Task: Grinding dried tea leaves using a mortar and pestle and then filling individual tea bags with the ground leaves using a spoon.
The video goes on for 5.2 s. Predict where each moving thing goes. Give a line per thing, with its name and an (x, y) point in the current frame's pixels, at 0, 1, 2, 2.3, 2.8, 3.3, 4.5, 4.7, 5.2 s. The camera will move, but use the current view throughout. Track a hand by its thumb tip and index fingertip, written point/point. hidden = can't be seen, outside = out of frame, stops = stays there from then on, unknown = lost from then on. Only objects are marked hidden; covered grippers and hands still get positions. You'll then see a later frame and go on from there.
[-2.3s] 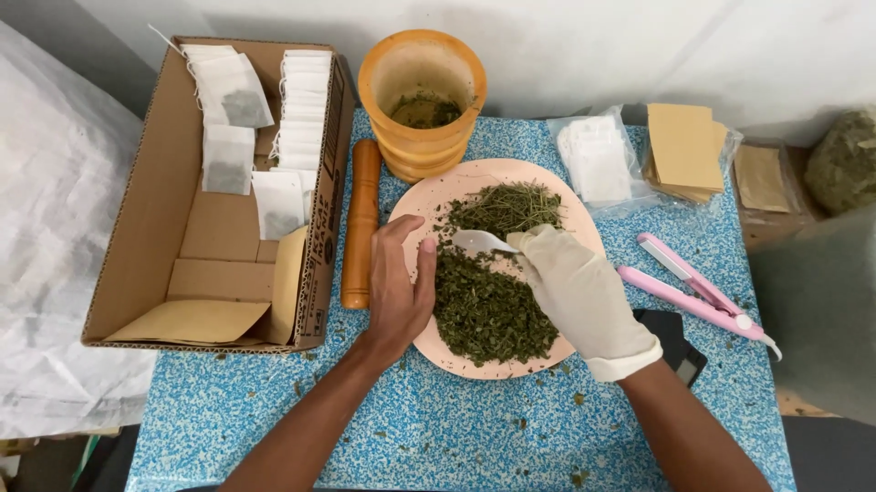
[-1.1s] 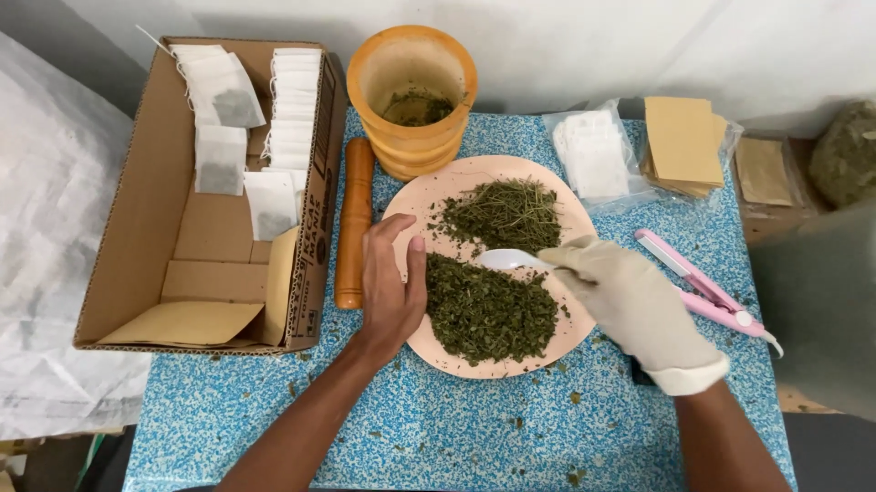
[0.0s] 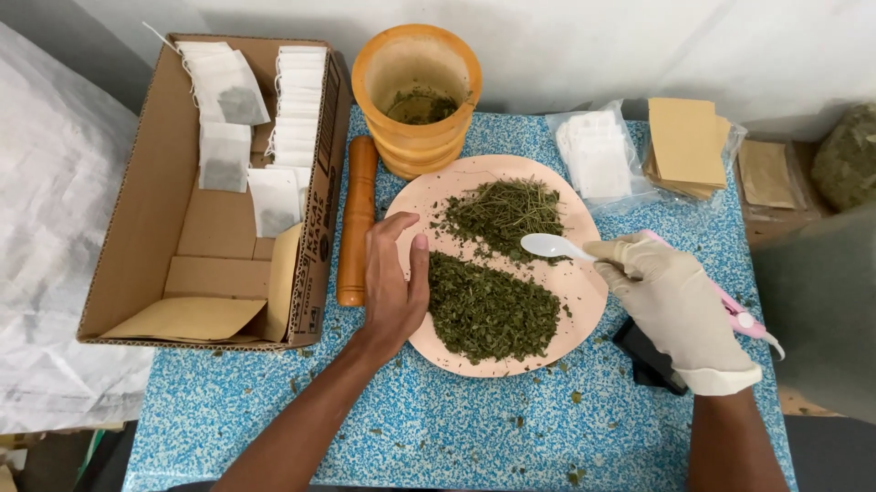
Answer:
white plastic spoon: (565, 249) (553, 274) (477, 283) (505, 267) (474, 260) (505, 252) (575, 282) (563, 299) (505, 302)
right hand: (599, 268)/(584, 250) (586, 289)/(567, 275) (519, 316)/(498, 289) (541, 296)/(523, 276) (512, 272)/(494, 256) (546, 277)/(522, 256) (618, 313)/(593, 285) (597, 327)/(582, 302) (547, 323)/(523, 310)

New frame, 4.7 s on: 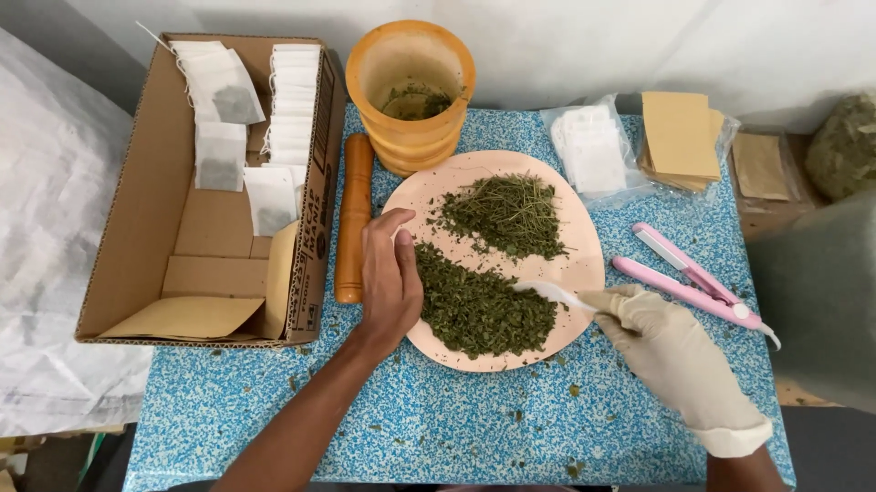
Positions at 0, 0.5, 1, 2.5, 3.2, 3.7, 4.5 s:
white plastic spoon: (558, 294) (501, 297) (481, 289) (500, 271) (508, 279) (549, 292) (549, 292)
left hand: (404, 239)/(411, 215) (405, 239)/(413, 216) (403, 239)/(413, 216) (412, 239)/(419, 230) (406, 242)/(424, 223) (575, 234)/(593, 224) (608, 174)/(611, 170)
right hand: (592, 320)/(578, 296) (543, 317)/(519, 305) (525, 311)/(498, 288) (533, 286)/(520, 267) (544, 295)/(524, 281) (614, 232)/(609, 224) (606, 202)/(607, 181)

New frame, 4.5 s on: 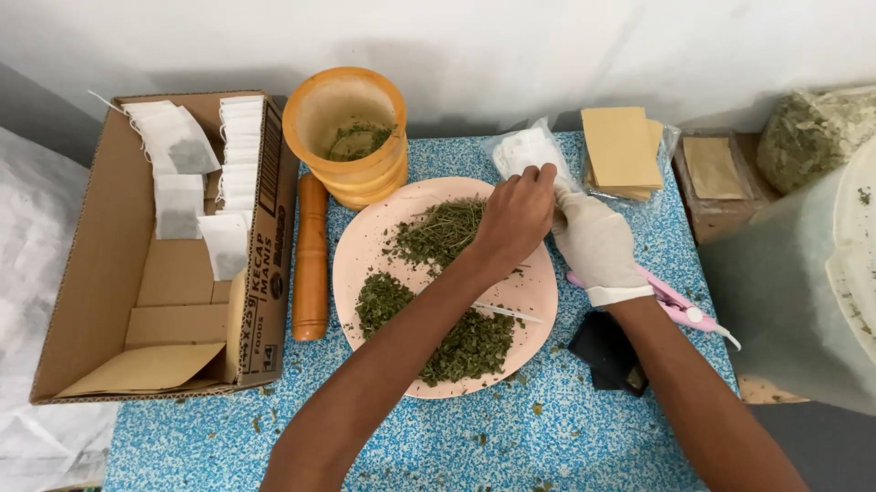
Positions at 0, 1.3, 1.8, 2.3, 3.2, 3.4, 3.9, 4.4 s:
empty white drawstring tea bag: hidden (586, 185) (440, 248) (429, 271) (422, 278) (416, 277) (407, 275) (403, 277)
left hand: (548, 190)/(550, 186) (580, 225)/(565, 173) (413, 238)/(402, 271) (408, 270)/(417, 287) (426, 287)/(436, 294) (428, 289)/(435, 295) (418, 283)/(417, 289) (427, 289)/(427, 294)
right hand: (556, 216)/(556, 195) (622, 180)/(618, 180) (468, 229)/(467, 228) (424, 288)/(428, 272) (446, 270)/(437, 276) (429, 281)/(430, 273) (431, 302)/(426, 290) (435, 295)/(421, 275)

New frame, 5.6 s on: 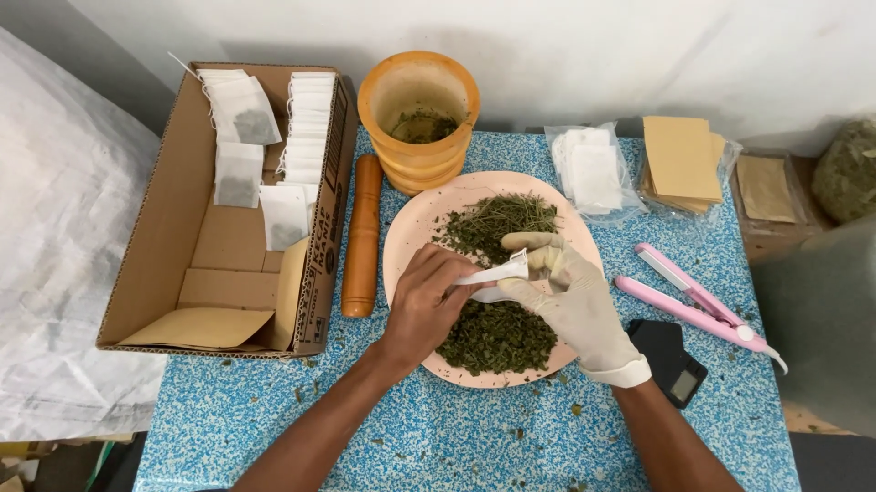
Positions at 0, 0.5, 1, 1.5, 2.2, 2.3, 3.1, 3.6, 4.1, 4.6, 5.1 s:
empty white drawstring tea bag: (494, 272) (494, 273) (496, 282) (498, 280) (500, 280) (495, 276) (483, 277) (490, 276) (486, 277) (488, 278) (472, 308)
left hand: (485, 279)/(485, 277) (481, 270)/(480, 266) (483, 278)/(481, 272) (488, 280)/(485, 261) (488, 277)/(485, 269) (484, 273)/(483, 267) (480, 272)/(481, 255) (489, 278)/(493, 269) (484, 271)/(485, 269) (486, 274)/(492, 250) (472, 260)/(475, 271)
right hand: (501, 281)/(503, 264) (497, 287)/(500, 267) (483, 304)/(478, 279) (480, 300)/(475, 274) (489, 298)/(483, 269) (495, 291)/(491, 267) (504, 281)/(501, 274) (501, 282)/(493, 269) (501, 277)/(491, 267) (495, 288)/(488, 272) (494, 299)/(487, 277)

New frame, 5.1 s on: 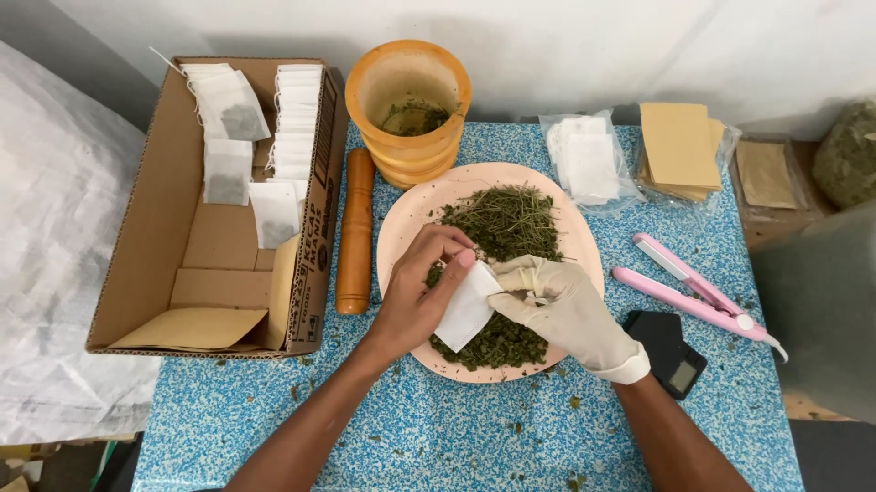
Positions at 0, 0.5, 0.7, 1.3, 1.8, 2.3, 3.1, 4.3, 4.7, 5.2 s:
empty white drawstring tea bag: (468, 303) (493, 263) (502, 249) (480, 273) (477, 278) (485, 282) (481, 268) (499, 281) (499, 284) (489, 284)
left hand: (468, 255)/(471, 266) (456, 243)/(467, 260) (451, 240)/(462, 254) (502, 303)/(489, 227) (496, 306)/(484, 240) (507, 310)/(499, 255) (504, 298)/(477, 228) (493, 293)/(496, 282) (496, 291)/(500, 276) (523, 327)/(509, 243)
right hand: (491, 294)/(484, 271) (522, 259)/(519, 248) (533, 246)/(525, 239) (488, 282)/(477, 264) (488, 283)/(473, 264) (492, 285)/(483, 282) (515, 273)/(507, 267) (514, 278)/(499, 271) (512, 274)/(496, 271) (503, 287)/(493, 275)

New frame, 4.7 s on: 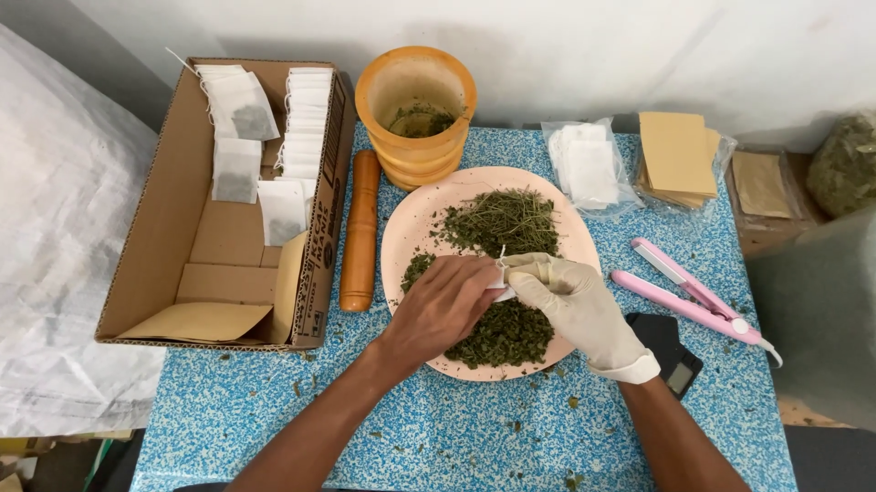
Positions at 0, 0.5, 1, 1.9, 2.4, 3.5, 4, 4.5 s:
white plastic spoon: hidden hidden hidden hidden (506, 291) (533, 279) (564, 249) (567, 283)
empty white drawstring tea bag: (500, 283) (490, 283) (486, 282) (472, 282) (453, 276) (442, 272) (444, 268) (442, 278)
left hand: (496, 290)/(501, 275) (522, 326)/(510, 243) (493, 297)/(488, 261) (485, 302)/(471, 262) (472, 293)/(460, 232) (460, 288)/(441, 261) (467, 287)/(443, 258) (466, 297)/(443, 264)
right hand: (512, 274)/(497, 270) (503, 286)/(494, 274) (503, 280)/(496, 272) (503, 273)/(491, 273) (533, 287)/(534, 287) (579, 285)/(550, 286) (595, 239)/(576, 241) (579, 248)/(574, 268)

